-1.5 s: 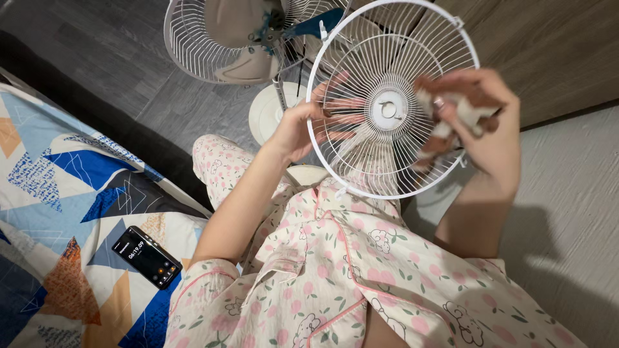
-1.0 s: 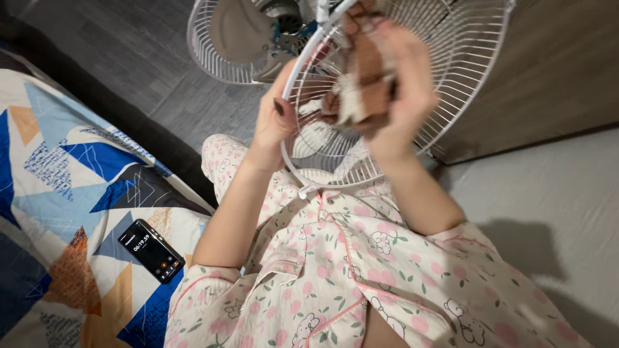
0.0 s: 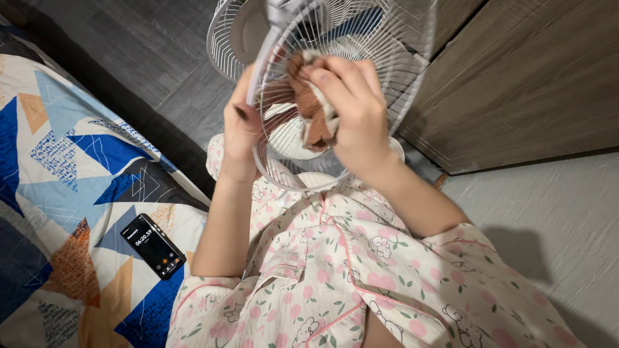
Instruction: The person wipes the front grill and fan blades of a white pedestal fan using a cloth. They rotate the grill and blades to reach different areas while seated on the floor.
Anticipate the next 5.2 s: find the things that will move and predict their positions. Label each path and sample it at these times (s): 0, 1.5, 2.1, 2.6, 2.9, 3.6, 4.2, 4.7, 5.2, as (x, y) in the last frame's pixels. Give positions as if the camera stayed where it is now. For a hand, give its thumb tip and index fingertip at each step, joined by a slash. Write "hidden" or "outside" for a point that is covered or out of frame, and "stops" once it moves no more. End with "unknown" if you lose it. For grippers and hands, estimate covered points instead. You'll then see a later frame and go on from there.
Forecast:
white wire front fan grill: (339, 82) (328, 85) (330, 86) (327, 85) (330, 82) (322, 79) (318, 70) (313, 69) (310, 62)
brown and white cloth: (313, 104) (331, 89) (361, 91) (360, 93) (369, 58) (367, 78) (376, 83) (375, 84) (371, 74)
left hand: (240, 113)/(278, 60) (249, 133)/(263, 65) (253, 133)/(265, 65) (263, 134)/(267, 68) (250, 147)/(262, 69) (230, 147)/(246, 72) (227, 140)/(237, 64) (214, 148)/(227, 62) (212, 158)/(220, 72)
right hand: (311, 95)/(307, 65) (322, 83)/(332, 63) (332, 84)/(352, 63) (345, 88)/(353, 61) (357, 45)/(379, 18) (351, 79)/(367, 48) (361, 70)/(373, 44) (361, 72)/(370, 45) (359, 72)/(375, 38)

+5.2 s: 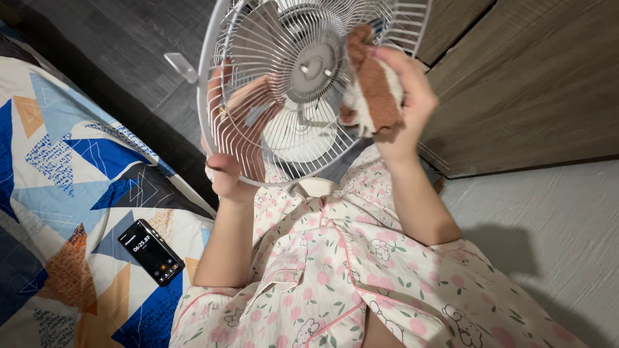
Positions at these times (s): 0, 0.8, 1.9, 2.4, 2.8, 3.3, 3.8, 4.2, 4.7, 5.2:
white wire front fan grill: (312, 73) (319, 65) (311, 54) (308, 54) (302, 51) (308, 52) (313, 55) (325, 53) (333, 58) (337, 63)
brown and white cloth: (371, 85) (364, 94) (342, 113) (320, 123) (332, 124) (317, 134) (321, 141) (302, 144) (282, 167) (287, 152)
left hand: (216, 168)/(223, 81) (218, 165)/(227, 85) (208, 166)/(215, 75) (213, 174)/(209, 72) (199, 172)/(200, 74) (209, 162)/(215, 70) (196, 158)/(217, 56) (208, 156)/(228, 73) (217, 143)/(240, 73) (220, 149)/(244, 61)
right hand: (359, 83)/(375, 51) (371, 98)/(372, 65) (343, 115)/(350, 83) (318, 124)/(333, 93) (318, 125)/(337, 95) (296, 158)/(314, 109) (304, 148)/(319, 115) (296, 144)/(303, 113) (275, 171)/(277, 129) (277, 173)/(269, 123)

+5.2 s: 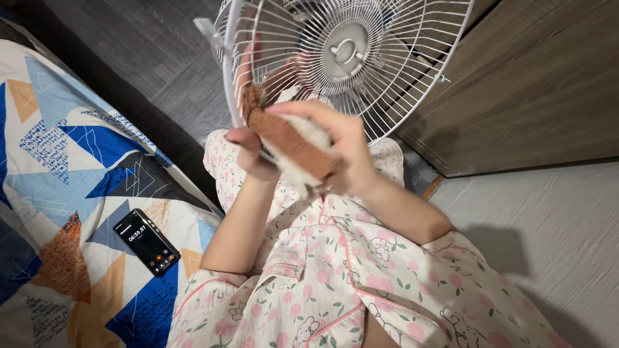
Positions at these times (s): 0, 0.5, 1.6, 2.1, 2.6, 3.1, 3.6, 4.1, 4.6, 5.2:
white wire front fan grill: (345, 52) (357, 54) (350, 92) (345, 96) (338, 101) (341, 100) (343, 102) (341, 98) (349, 99) (328, 101)
brown and white cloth: (292, 143) (304, 116) (317, 138) (338, 125) (350, 116) (353, 117) (346, 126) (349, 113) (317, 131) (353, 100)
left hand: (224, 139)/(249, 49) (240, 140)/(267, 63) (303, 132)/(308, 82) (308, 130)/(311, 82) (304, 129)/(308, 84) (302, 136)/(309, 90) (311, 140)/(314, 93) (300, 135)/(308, 90) (304, 126)/(311, 76) (312, 127)/(309, 80)
right hand: (282, 165)/(275, 114) (293, 122)/(308, 75) (304, 146)/(322, 114) (335, 105)/(340, 100) (342, 101)/(355, 91) (339, 105)/(359, 92) (343, 109)/(355, 97) (345, 99)/(356, 86) (317, 126)/(322, 103) (358, 101)/(362, 79)

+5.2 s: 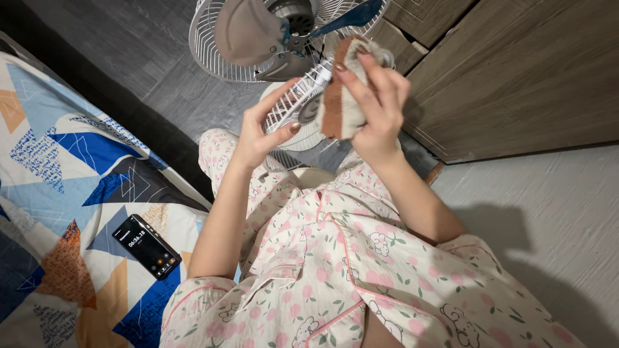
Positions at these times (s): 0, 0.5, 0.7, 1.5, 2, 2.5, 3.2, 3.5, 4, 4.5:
white wire front fan grill: (317, 99) (318, 98) (318, 102) (341, 99) (322, 112) (279, 119) (261, 109) (234, 110) (190, 98) (20, 180)
brown and white cloth: (343, 97) (346, 102) (382, 82) (419, 102) (402, 107) (350, 110) (284, 132) (275, 129) (278, 122) (291, 118)
left hand: (301, 126)/(298, 77) (285, 142)/(298, 87) (276, 146)/(290, 85) (242, 117)/(292, 88) (231, 175)/(271, 113) (202, 161)/(221, 130) (209, 155)/(230, 136) (203, 156)/(223, 144) (169, 126)/(192, 119) (216, 110)/(233, 95)
right hand: (349, 98)/(352, 74) (344, 99)/(346, 79) (371, 74)/(382, 51) (407, 77)/(419, 70) (383, 81)/(398, 69) (331, 89)/(346, 67) (280, 132)/(272, 108) (272, 137)/(265, 108) (272, 135)/(268, 99) (288, 130)/(282, 104)

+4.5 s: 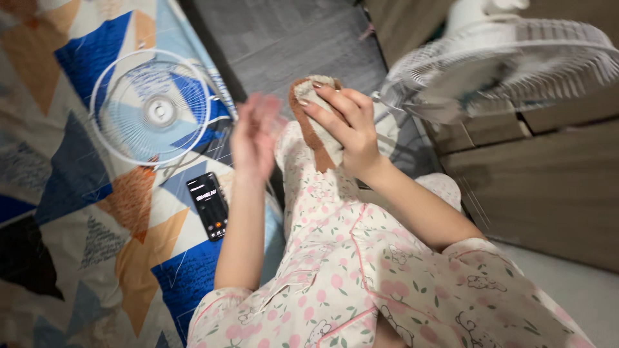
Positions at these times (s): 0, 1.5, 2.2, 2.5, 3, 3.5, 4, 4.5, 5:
brown and white cloth: (317, 118) (304, 81) (304, 75) (332, 60) (303, 76) (334, 33) (331, 62) (305, 73) (307, 50)
teal and grey fan blade assembly: (479, 92) (334, 44) (337, 54) (325, 43) (336, 48) (331, 44) (328, 47) (336, 52) (338, 53)
left hand: (241, 105)/(258, 91) (265, 66)/(286, 49) (268, 81)/(287, 62) (256, 83)/(286, 65) (259, 77)/(288, 58) (303, 83)/(312, 74) (273, 55)/(283, 32) (270, 71)/(289, 56) (289, 66)/(290, 71)
right hand: (312, 130)/(310, 104) (324, 104)/(306, 79) (311, 103)/(295, 84) (327, 89)/(336, 62) (312, 105)/(294, 87) (331, 65)/(339, 30) (329, 81)/(339, 49) (311, 108)/(297, 87) (320, 80)/(307, 57)

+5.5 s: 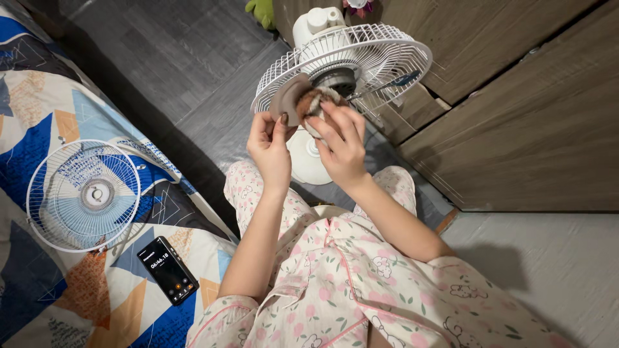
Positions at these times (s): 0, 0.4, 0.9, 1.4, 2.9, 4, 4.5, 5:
brown and white cloth: (317, 108) (338, 146) (370, 135) (354, 102) (331, 132) (354, 141) (360, 143) (373, 165)
teal and grey fan blade assembly: (334, 99) (330, 104) (331, 105) (332, 91) (326, 98) (329, 107) (332, 110) (337, 115)
left hand: (281, 113)/(284, 115) (274, 113)/(275, 117) (279, 141)/(273, 141) (329, 118)/(310, 89) (272, 100)/(285, 103) (277, 102)/(291, 102) (282, 104)/(292, 101) (290, 108)/(300, 109)
right hand: (320, 135)/(311, 119) (344, 153)/(338, 139) (374, 143)/(383, 121) (348, 119)/(369, 86) (338, 149)/(339, 126) (367, 130)/(362, 105) (374, 131)/(369, 105) (374, 153)/(366, 135)

